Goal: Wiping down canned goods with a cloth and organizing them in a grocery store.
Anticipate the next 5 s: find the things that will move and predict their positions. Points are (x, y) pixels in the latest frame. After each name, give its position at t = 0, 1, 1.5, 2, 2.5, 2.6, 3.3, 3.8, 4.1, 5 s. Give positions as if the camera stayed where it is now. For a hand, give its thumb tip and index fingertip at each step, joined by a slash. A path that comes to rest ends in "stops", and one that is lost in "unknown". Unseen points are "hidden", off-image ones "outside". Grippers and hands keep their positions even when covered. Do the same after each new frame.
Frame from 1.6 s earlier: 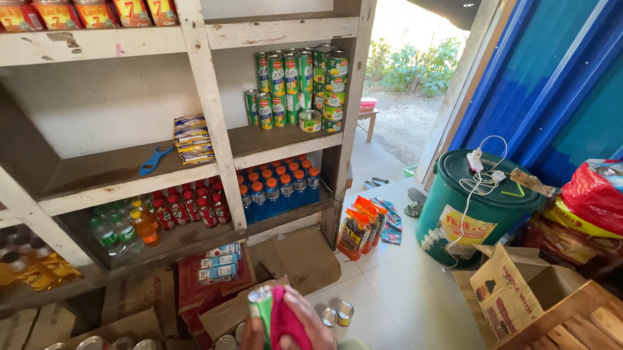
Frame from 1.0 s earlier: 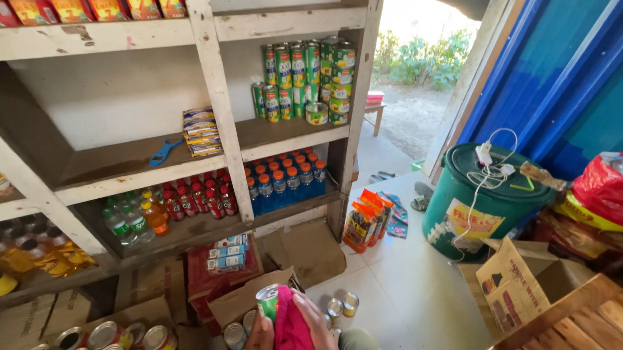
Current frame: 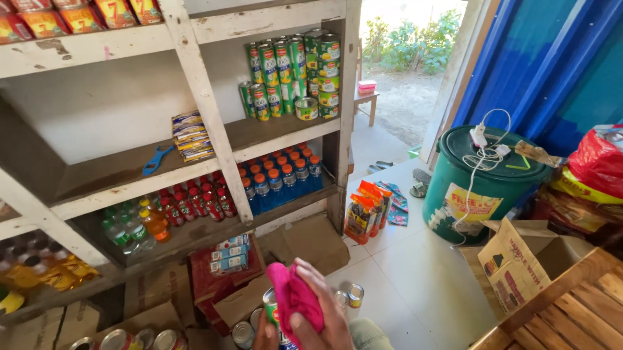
green Del Monte juice can: (274, 315) (292, 317) (283, 307) (275, 307) (286, 342) (269, 302) (272, 328) (282, 326) (273, 316) (285, 323)
pink cloth: (295, 301) (298, 283) (301, 320) (281, 330) (271, 309) (275, 330) (308, 283) (272, 301) (279, 341) (274, 293)
left hand: (268, 324)/(275, 299) (285, 319)/(287, 296) (282, 324)/(281, 303) (274, 319)/(278, 303) (266, 319)/(279, 297) (264, 321)/(274, 300) (254, 328)/(264, 302) (266, 320)/(269, 292) (261, 320)/(265, 292) (267, 319)/(266, 288)
right hand: (290, 318)/(297, 275) (293, 296)/(297, 258) (299, 330)/(300, 298) (287, 347)/(285, 317) (279, 335)/(282, 291) outside/(281, 309) (320, 270)/(302, 241) (267, 322)/(264, 276) outside/(267, 315) (269, 298)/(270, 259)

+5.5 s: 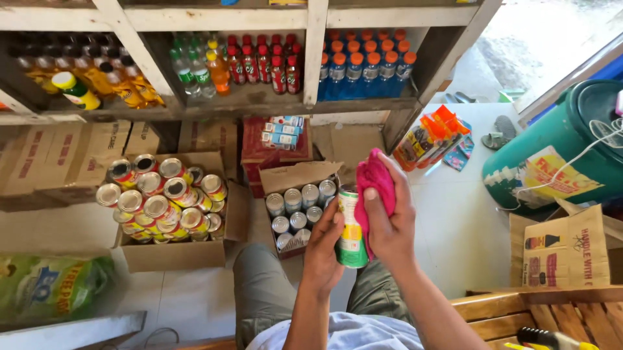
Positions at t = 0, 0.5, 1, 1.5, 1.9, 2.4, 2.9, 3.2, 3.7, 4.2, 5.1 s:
green Del Monte juice can: (351, 227) (347, 225) (337, 214) (341, 213) (343, 227) (353, 233) (366, 222) (380, 235) (381, 238) (386, 239) (386, 248)
pink cloth: (375, 194) (373, 210) (354, 230) (356, 241) (366, 227) (381, 223) (388, 253) (418, 241) (421, 254) (418, 264) (424, 231)
left hand: (342, 219)/(346, 193) (347, 224)/(342, 191) (332, 217)/(330, 189) (337, 218)/(343, 192) (335, 219)/(343, 196) (358, 227)/(355, 200) (362, 222)/(365, 202) (381, 232)/(386, 212) (380, 236)/(387, 221) (381, 232)/(381, 212) (377, 234)/(388, 220)
right hand: (366, 198)/(378, 161) (366, 212)/(377, 178) (348, 245)/(361, 213) (347, 260)/(363, 224) (354, 242)/(369, 205) (370, 231)/(386, 197) (369, 268)/(388, 234) (399, 251)/(421, 218) (403, 266)/(425, 233) (405, 272)/(424, 240) (421, 238)/(434, 209)

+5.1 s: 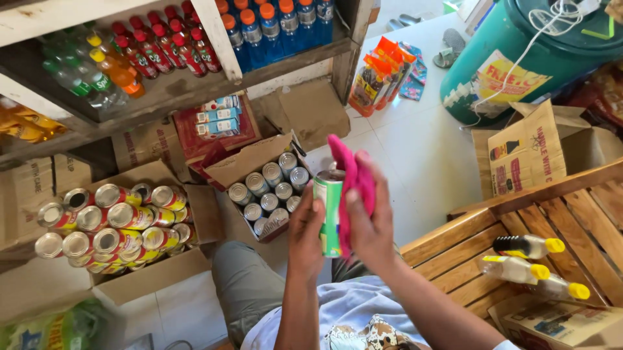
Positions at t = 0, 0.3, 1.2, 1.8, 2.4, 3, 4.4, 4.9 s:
green Del Monte juice can: (329, 212) (309, 202) (315, 218) (298, 219) (301, 211) (307, 213) (305, 216) (302, 212)
pink cloth: (354, 187) (331, 223) (327, 194) (313, 197) (315, 192) (327, 196) (318, 188) (316, 184)
left hand: (315, 203)/(326, 182) (289, 200)/(292, 172) (299, 207)/(301, 180) (285, 207)/(294, 184) (292, 205)/(301, 184) (306, 204)/(309, 180) (280, 208)/(298, 186) (283, 206)/(296, 184)
right hand: (352, 195)/(360, 159) (323, 231)/(335, 189) (318, 201)/(327, 162) (302, 209)/(309, 167) (311, 203)/(317, 163) (321, 203)/(327, 164) (311, 183)/(311, 149) (313, 193)/(312, 155)

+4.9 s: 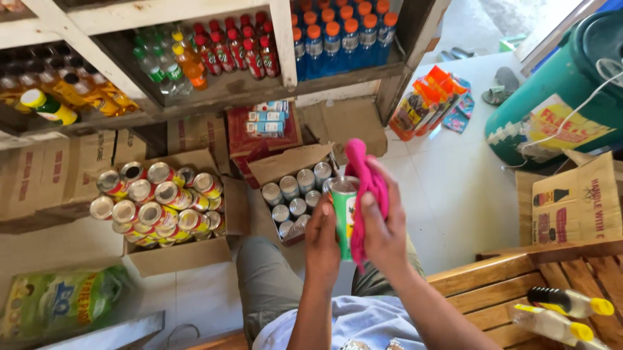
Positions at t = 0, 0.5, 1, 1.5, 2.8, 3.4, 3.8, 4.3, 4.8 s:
green Del Monte juice can: (345, 218) (341, 213) (331, 210) (337, 218) (335, 245) (312, 235) (319, 246) (300, 252) (297, 264)
pink cloth: (368, 192) (360, 231) (355, 223) (363, 215) (409, 255) (388, 249) (375, 259) (354, 253) (389, 239)
left hand: (328, 208)/(342, 191) (332, 211)/(330, 187) (335, 219)/(332, 187) (350, 234)/(337, 193) (349, 246)/(339, 221) (342, 248)/(318, 216) (349, 268)/(334, 225) (336, 263)/(306, 225) (330, 284)/(312, 241)
right hand: (364, 200)/(368, 165) (356, 239)/(365, 204) (350, 238)/(361, 200) (360, 227)/(362, 192) (421, 274)/(432, 213) (394, 252)/(395, 218) (383, 261)/(375, 226) (376, 243)/(371, 238) (393, 222)/(386, 209)

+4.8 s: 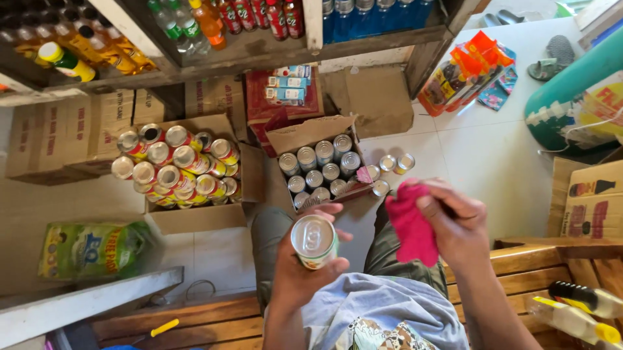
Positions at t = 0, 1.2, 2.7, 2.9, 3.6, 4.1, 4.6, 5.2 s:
green Del Monte juice can: (314, 242) (350, 239) (361, 241) (363, 243) (357, 246) (350, 241) (346, 240) (345, 245)
pink cloth: (414, 223) (388, 249) (394, 249) (395, 253) (388, 265) (418, 233) (388, 250) (379, 257)
left hand: (348, 266)/(332, 219) (372, 263)/(365, 218) (369, 251)/(373, 219) (374, 255)/(377, 223) (365, 253)/(366, 223) (360, 250)/(357, 222) (358, 247)/(355, 218) (345, 256)/(352, 223)
right hand: (419, 204)/(414, 190) (385, 223)/(379, 216) (387, 247)/(382, 235) (381, 256)/(376, 241) (383, 268)/(372, 253) (409, 241)/(399, 220) (379, 251)/(381, 239) (373, 260)/(370, 249)

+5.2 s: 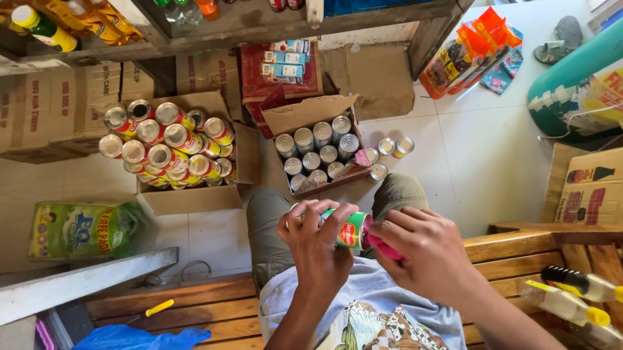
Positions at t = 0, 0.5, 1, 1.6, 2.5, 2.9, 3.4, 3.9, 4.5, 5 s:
pink cloth: (383, 242) (388, 239) (395, 242) (392, 246) (389, 248) (391, 248) (390, 250) (391, 251) (423, 233) (409, 227)
left hand: (346, 239)/(355, 206) (352, 237)/(358, 205) (354, 237)/(361, 205) (355, 234)/(360, 204) (359, 236)/(361, 208) (357, 236)/(362, 206) (359, 236)/(362, 207) (356, 237)/(362, 208) (355, 239)/(359, 208) (349, 244)/(361, 208)
right hand: (376, 245)/(374, 234) (380, 238)/(378, 226) (381, 243)/(382, 233) (374, 247)/(376, 239) (371, 250)/(371, 237) (373, 249)/(375, 237) (372, 253)/(371, 239) (378, 258)/(374, 242) (407, 231)/(410, 223) (385, 238)/(377, 226)

